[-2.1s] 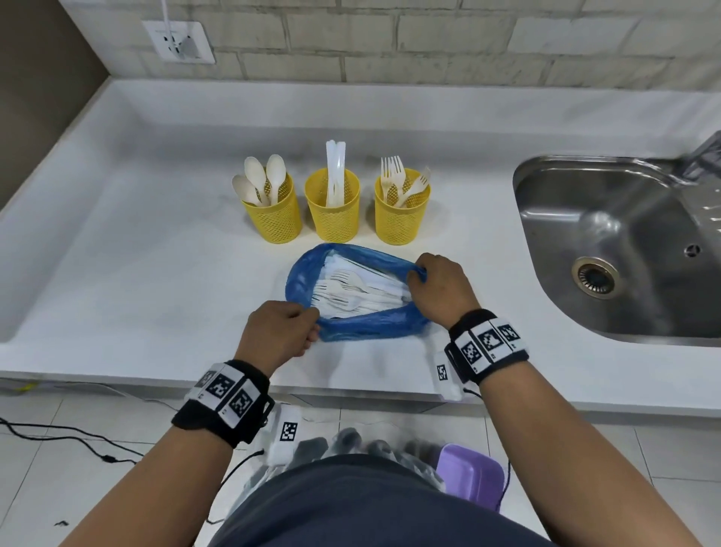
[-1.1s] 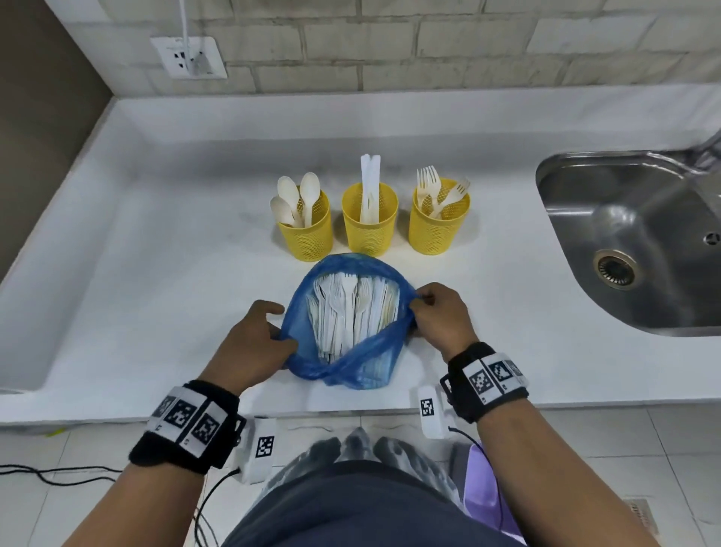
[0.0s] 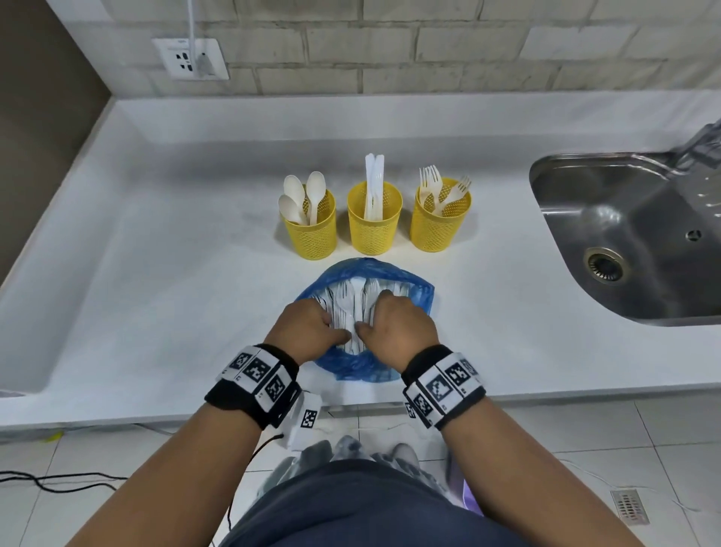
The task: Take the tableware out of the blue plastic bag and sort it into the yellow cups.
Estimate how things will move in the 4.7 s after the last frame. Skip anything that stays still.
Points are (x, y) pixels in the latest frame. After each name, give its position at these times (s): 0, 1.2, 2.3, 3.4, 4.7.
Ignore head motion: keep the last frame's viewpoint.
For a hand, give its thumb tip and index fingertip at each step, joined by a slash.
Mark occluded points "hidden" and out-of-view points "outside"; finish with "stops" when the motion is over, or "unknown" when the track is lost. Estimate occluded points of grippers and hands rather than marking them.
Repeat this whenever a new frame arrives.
bundle of mixed white plastic cutlery: hidden (348, 307) (355, 282) (341, 284) (353, 282)
left hand: (344, 337)/(319, 338) (336, 326)/(327, 330) (360, 305)/(356, 302) (351, 308)/(335, 289) (356, 298)/(355, 276)
right hand: (358, 318)/(378, 314) (360, 311)/(371, 310) (365, 298)/(368, 315) (375, 298)/(378, 300) (367, 294)/(371, 293)

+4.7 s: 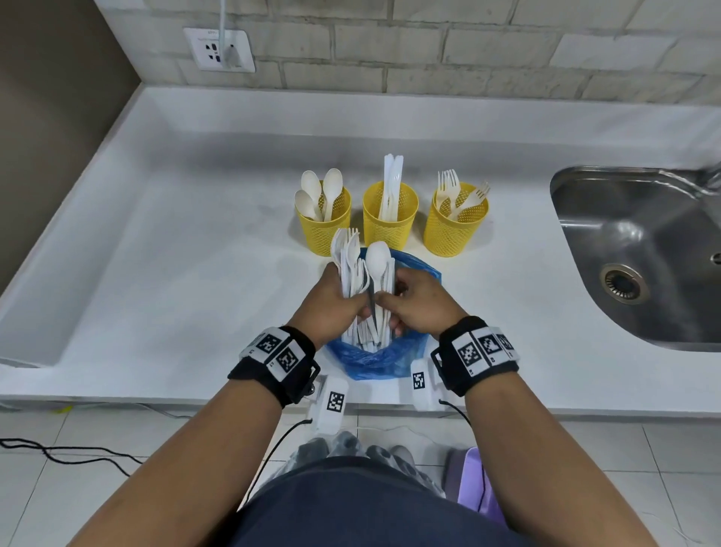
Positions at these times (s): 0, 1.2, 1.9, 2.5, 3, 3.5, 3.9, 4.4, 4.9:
bundle of mixed white plastic cutlery: (363, 282) (375, 277) (377, 268) (381, 256) (399, 233) (391, 217) (391, 224) (397, 224) (402, 226)
left hand: (365, 297)/(365, 275) (394, 311)/(390, 267) (400, 290)/(384, 256) (411, 275)/(398, 244) (439, 260)/(431, 232) (435, 238)/(403, 184) (405, 183)/(407, 184) (429, 226)/(358, 119) (429, 229)/(405, 161)
right hand: (376, 295)/(380, 294) (394, 276)/(399, 273) (399, 250)/(390, 226) (409, 242)/(408, 213) (381, 295)/(375, 286) (374, 263)/(371, 266) (362, 246)/(369, 219) (377, 252)/(381, 257) (378, 251)/(373, 254)

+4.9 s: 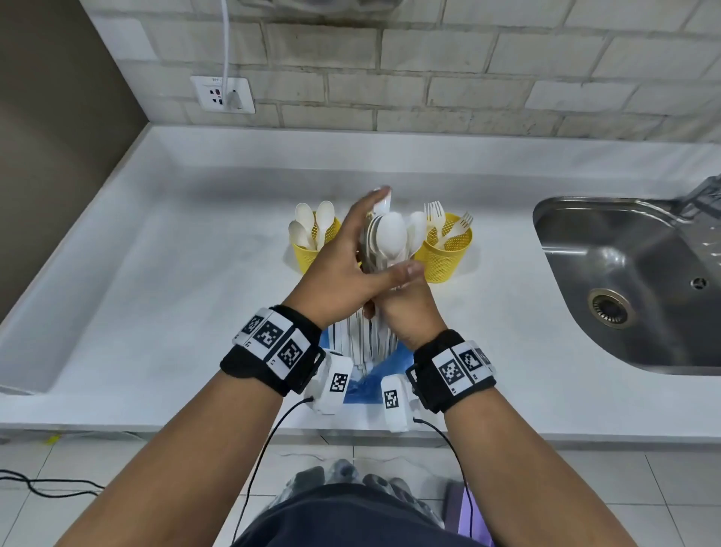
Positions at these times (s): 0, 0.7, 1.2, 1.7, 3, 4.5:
bundle of mixed white plastic cutlery: (388, 255) (381, 243) (396, 241) (370, 236) (406, 224) (329, 224)
left hand: (411, 259)/(388, 196) (358, 254)/(385, 247) (356, 223)/(385, 236) (402, 256)/(408, 236) (443, 250)/(451, 239) (355, 235)/(362, 232)
right hand: (366, 278)/(362, 282) (343, 259)/(355, 246) (367, 258)/(371, 249) (359, 286)/(362, 245) (406, 297)/(385, 247) (356, 197)/(357, 180)

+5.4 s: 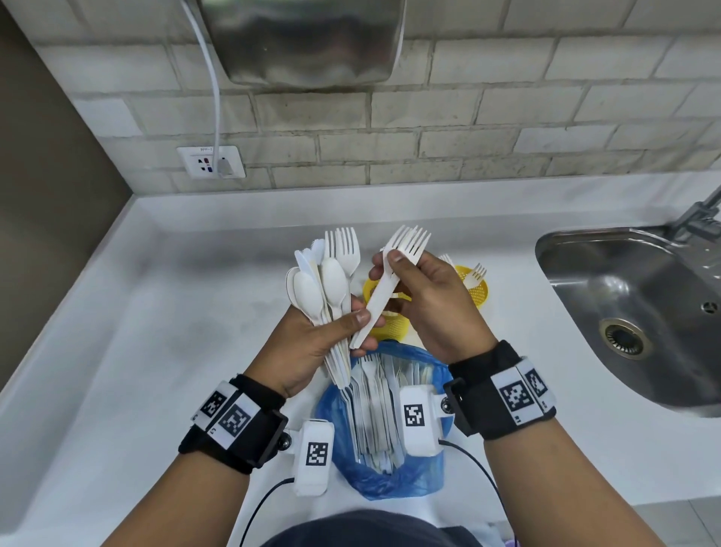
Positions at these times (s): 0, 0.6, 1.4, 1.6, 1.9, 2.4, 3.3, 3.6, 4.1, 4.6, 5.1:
bundle of mixed white plastic cutlery: (329, 305) (342, 311) (327, 303) (331, 304) (337, 305) (313, 306) (326, 308) (341, 304) (348, 304) (314, 299) (327, 295)
bunch of white plastic forks: (389, 284) (441, 260) (383, 253) (383, 254) (393, 246) (421, 239) (446, 248) (431, 242) (423, 254) (451, 236) (411, 248)
left hand: (365, 315)/(366, 312) (372, 322)/(376, 326) (354, 323)/(348, 315) (356, 326)/(350, 313) (362, 327)/(355, 312) (343, 298)/(352, 315) (352, 306)/(355, 319) (366, 312)/(357, 308) (373, 314)/(371, 308) (345, 297)/(347, 306) (363, 295)/(368, 300)
right hand: (392, 257)/(376, 266) (427, 244)/(414, 265) (348, 258)/(352, 266) (350, 259)/(353, 268) (379, 247)/(382, 267) (399, 242)/(401, 254) (453, 220)/(433, 241) (396, 248)/(391, 252) (386, 266)/(375, 258) (404, 235)/(404, 234) (389, 241)/(368, 266)

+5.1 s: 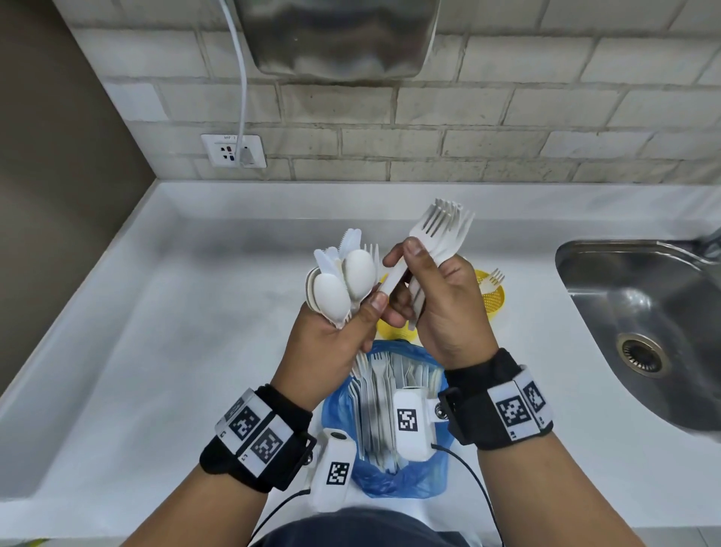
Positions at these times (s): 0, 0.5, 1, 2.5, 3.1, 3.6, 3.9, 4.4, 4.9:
bundle of mixed white plastic cutlery: (344, 292) (350, 295) (343, 288) (341, 298) (349, 316) (345, 320) (335, 303) (347, 296) (359, 299)
bunch of white plastic forks: (433, 250) (478, 233) (478, 237) (509, 233) (449, 240) (429, 263) (458, 260) (536, 253) (485, 270)
left hand: (381, 294)/(384, 299) (382, 301)/(378, 308) (377, 292)/(369, 310) (370, 293)/(382, 311) (381, 296)/(403, 305) (379, 308)/(387, 301) (365, 295)/(375, 291) (374, 292)/(388, 294) (384, 299)/(397, 302)
right hand: (410, 241)/(387, 265) (453, 219)/(437, 256) (443, 229)/(450, 248) (469, 207)/(466, 240) (403, 234)/(410, 270) (382, 260)/(390, 281) (425, 258)/(425, 268) (503, 249)/(505, 266) (458, 275)/(474, 285)

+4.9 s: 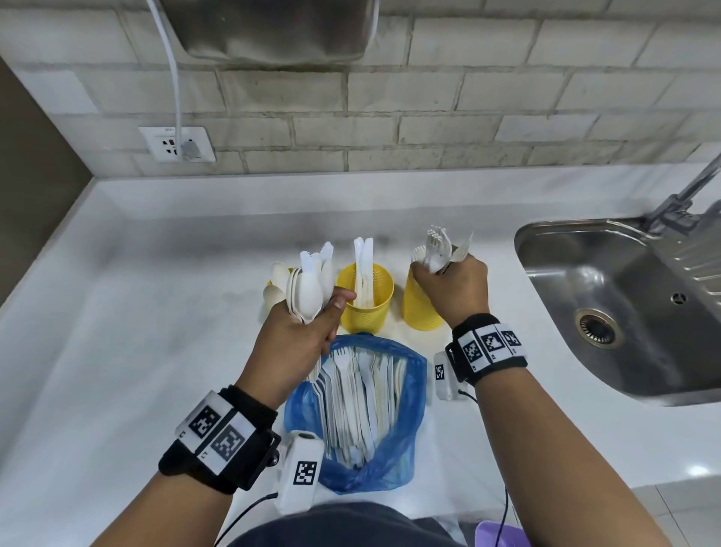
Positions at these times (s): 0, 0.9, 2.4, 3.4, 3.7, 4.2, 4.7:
bundle of mixed white plastic cutlery: (311, 295) (320, 292) (322, 301) (323, 302) (329, 300) (333, 296) (327, 289)
bunch of white plastic knives: hidden (336, 256) (395, 211) (366, 240) (376, 235) (449, 225) (402, 213)
left hand: (336, 294)/(351, 297) (348, 293)/(361, 293) (348, 305)/(362, 302) (356, 307)/(357, 328) (356, 306)/(349, 322) (357, 304)/(345, 315) (345, 291)/(342, 282)
right hand: (417, 264)/(432, 274) (358, 252)/(345, 245) (370, 227)/(363, 231) (344, 242)/(346, 258) (356, 242)/(356, 261) (465, 197)/(446, 205) (364, 218)/(366, 239)

